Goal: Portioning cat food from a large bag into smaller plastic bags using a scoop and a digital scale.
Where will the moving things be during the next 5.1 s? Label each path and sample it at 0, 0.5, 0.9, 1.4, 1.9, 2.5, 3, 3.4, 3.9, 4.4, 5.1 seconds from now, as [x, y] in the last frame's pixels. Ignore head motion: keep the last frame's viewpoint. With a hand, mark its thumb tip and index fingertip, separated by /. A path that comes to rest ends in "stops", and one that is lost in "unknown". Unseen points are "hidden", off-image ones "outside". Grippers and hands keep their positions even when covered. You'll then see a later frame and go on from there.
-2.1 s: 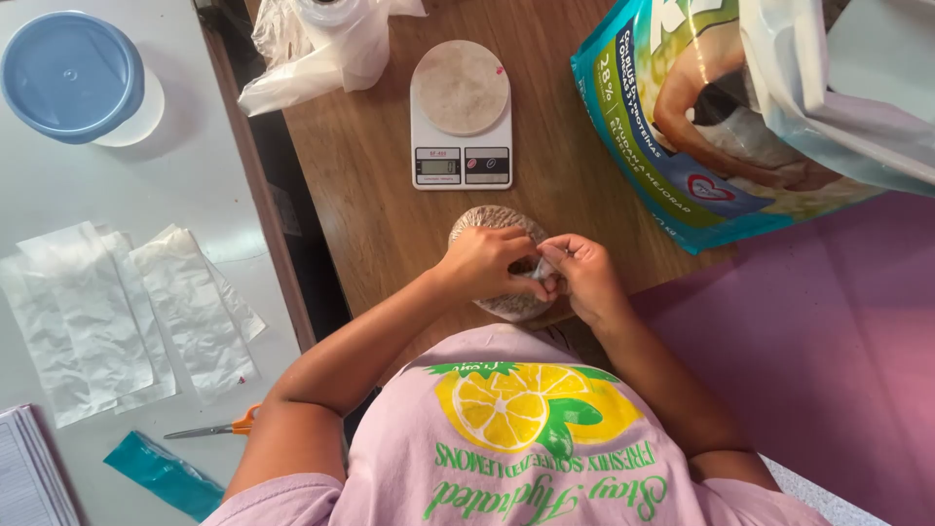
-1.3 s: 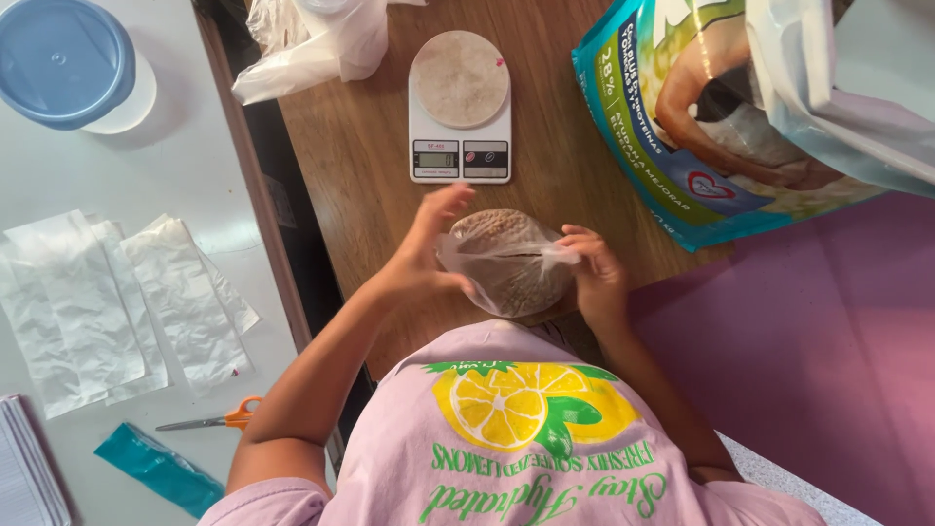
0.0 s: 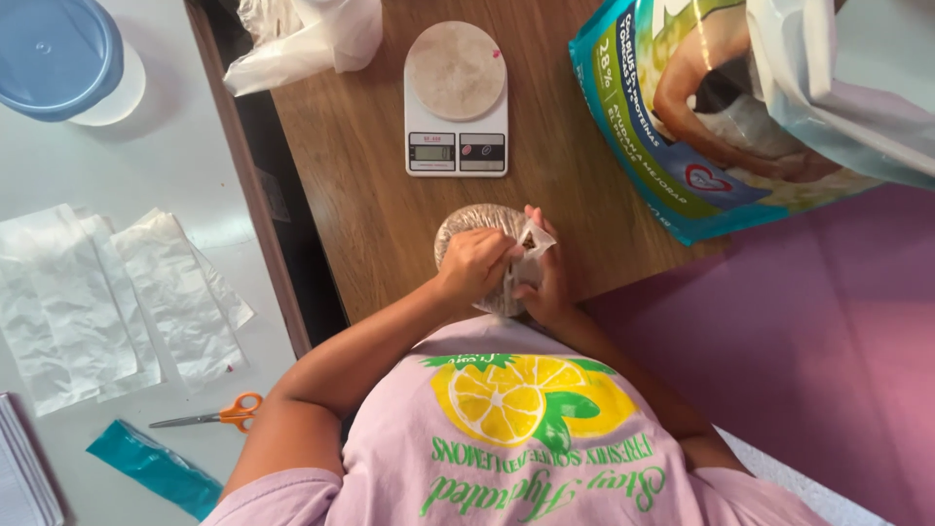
small clear plastic bag of cat food: [488, 257] [485, 252] [486, 239] [497, 230] [507, 258] [509, 277] [497, 266] [497, 267] [502, 270] [499, 266] [491, 240]
left hand: [518, 251]/[512, 252] [524, 290]/[508, 210] [514, 206]/[512, 205] [493, 189]/[496, 192] [520, 233]/[508, 230] [520, 270]/[510, 265] [514, 280]/[505, 281] [512, 284]/[507, 289] [512, 296]/[502, 299] [509, 263]/[502, 270] [511, 240]/[497, 248]
right hand: [516, 300]/[537, 214] [519, 240]/[527, 243] [523, 249]/[529, 234] [498, 258]/[506, 247] [498, 269]/[524, 277] [512, 284]/[531, 287] [521, 268]/[525, 276] [518, 266]/[521, 277] [513, 264]/[518, 266] [509, 275]/[513, 242] [521, 244]/[511, 224]

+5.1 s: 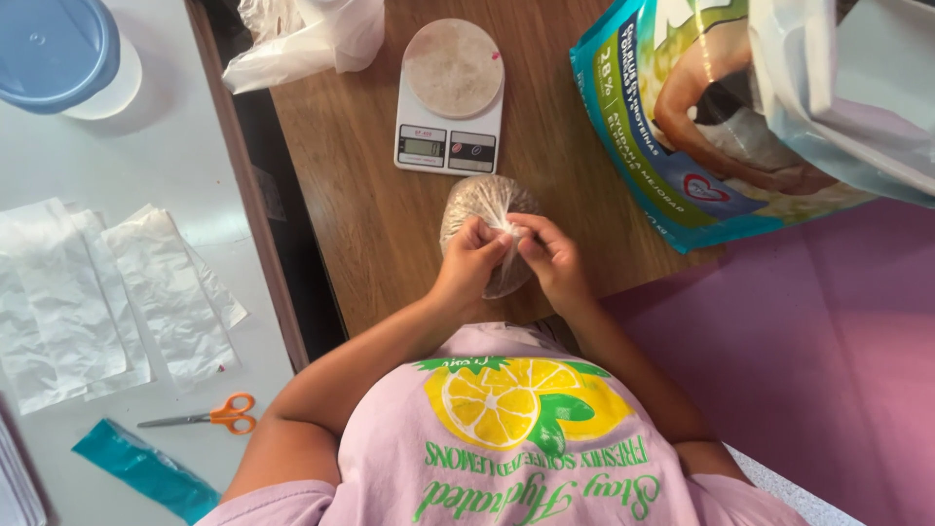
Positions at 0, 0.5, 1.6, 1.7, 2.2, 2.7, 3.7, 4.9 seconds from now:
small clear plastic bag of cat food: [491, 235] [489, 233] [504, 224] [503, 224] [507, 224] [505, 230] [495, 241] [519, 232]
left hand: [511, 236]/[496, 244] [501, 233]/[489, 244] [518, 254]/[513, 253] [519, 257]/[512, 257] [513, 234]/[509, 234] [524, 257]/[514, 256] [541, 216]/[542, 214] [484, 182]/[497, 210]
right hand: [521, 239]/[511, 220] [502, 233]/[505, 227] [528, 214]/[537, 223] [529, 212]/[538, 221] [529, 216]/[533, 225] [546, 230]/[541, 225] [536, 196]/[553, 199] [574, 221]/[573, 238]

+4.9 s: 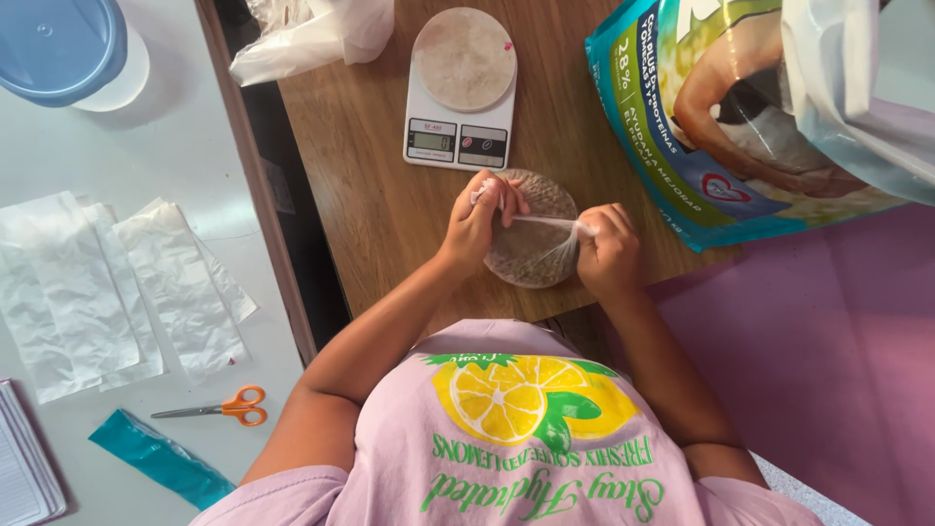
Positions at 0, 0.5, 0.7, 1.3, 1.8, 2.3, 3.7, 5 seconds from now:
small clear plastic bag of cat food: [529, 229] [524, 231] [526, 231] [526, 232] [519, 226] [515, 225] [530, 233] [505, 247]
left hand: [493, 179]/[506, 207] [581, 257]/[559, 215] [586, 246]/[562, 227] [569, 230]/[566, 225] [569, 221]/[560, 211] [573, 214]/[548, 216] [540, 197]/[543, 215] [532, 253]/[519, 253]
right hand: [585, 218]/[583, 235] [579, 223]/[587, 233] [588, 223]/[590, 230] [621, 218]/[615, 192] [569, 222]/[576, 224] [578, 216]/[570, 231] [539, 265]/[539, 272] [531, 236]/[529, 246]

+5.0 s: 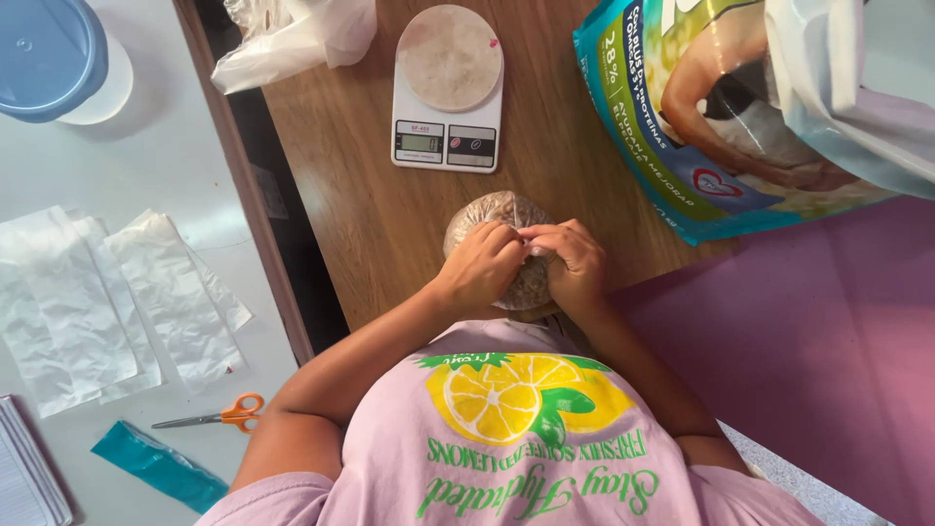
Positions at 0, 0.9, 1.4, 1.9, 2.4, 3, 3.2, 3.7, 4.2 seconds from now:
small clear plastic bag of cat food: [503, 250] [501, 239] [504, 223] [516, 221] [529, 219] [517, 252] [520, 247] [499, 229] [497, 230]
left hand: [530, 256]/[517, 256] [522, 230]/[520, 231] [521, 221]/[507, 221] [523, 213]/[504, 218] [514, 210]/[512, 212] [519, 238]/[516, 238] [524, 245]/[517, 242] [511, 243]/[504, 256] [512, 234]/[512, 228]
right hand: [529, 239]/[528, 249] [535, 248]/[540, 213] [511, 249]/[532, 222] [533, 210]/[542, 222] [550, 216]/[562, 227] [530, 257]/[530, 259] [524, 237]/[529, 240] [516, 215]/[512, 225] [508, 218]/[511, 214]

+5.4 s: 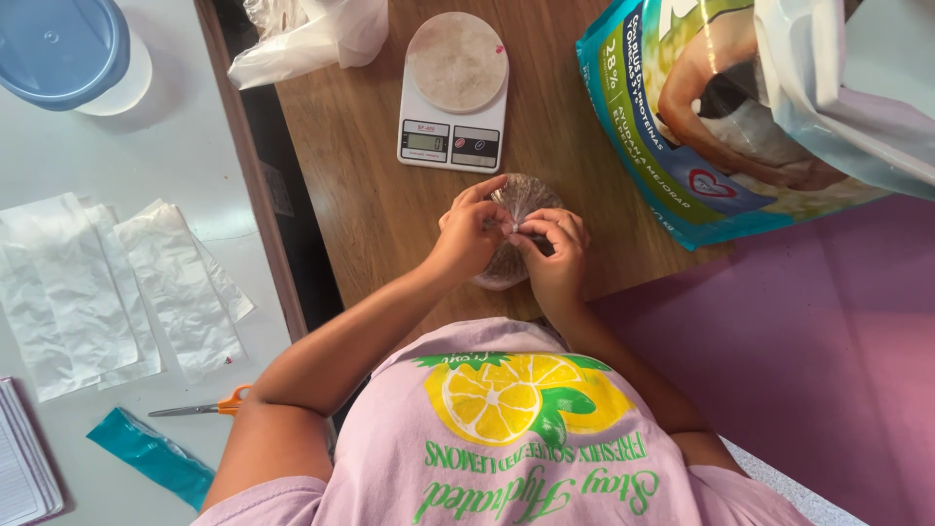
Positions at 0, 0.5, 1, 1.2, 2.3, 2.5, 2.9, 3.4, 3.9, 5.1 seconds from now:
small clear plastic bag of cat food: [510, 231] [509, 232] [513, 231] [511, 232] [511, 231] [513, 231] [512, 230] [490, 235] [491, 239] [500, 242]
left hand: [510, 232]/[511, 228] [518, 242]/[514, 237] [517, 235]/[511, 232] [515, 236]/[511, 234] [509, 234]/[502, 233] [510, 227]/[506, 225] [542, 235]/[559, 234] [504, 247]/[551, 202] [507, 244]/[520, 209] [500, 255]/[495, 238]
right hand: [507, 237]/[522, 232] [519, 233]/[527, 235] [515, 235]/[522, 234] [522, 230]/[524, 233] [523, 237]/[531, 244] [527, 240]/[534, 245] [573, 238]/[577, 232] [576, 241]/[579, 240] [512, 268]/[529, 232] [510, 249]/[514, 247]

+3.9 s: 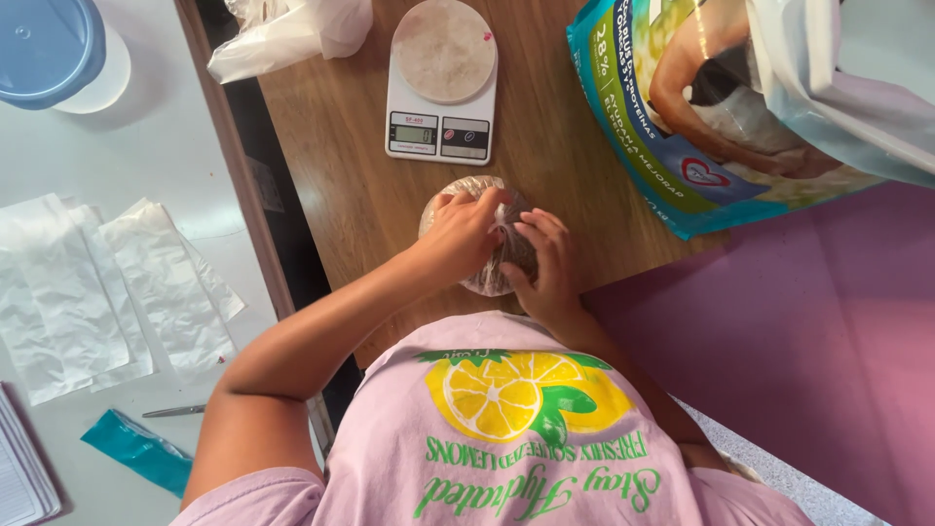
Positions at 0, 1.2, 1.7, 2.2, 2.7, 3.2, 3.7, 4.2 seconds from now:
left hand: [496, 239]/[508, 204] [490, 251]/[484, 234] [483, 238]/[481, 232] [497, 247]/[491, 235] [491, 241]/[499, 198] [482, 250]/[489, 202] [479, 246]/[481, 194] [475, 247]/[467, 232]
right hand: [500, 265]/[518, 227] [499, 245]/[503, 243] [513, 255]/[524, 259] [511, 254]/[518, 252] [489, 288]/[493, 261] [494, 282]/[494, 257] [482, 262]/[481, 235] [484, 252]/[487, 252]

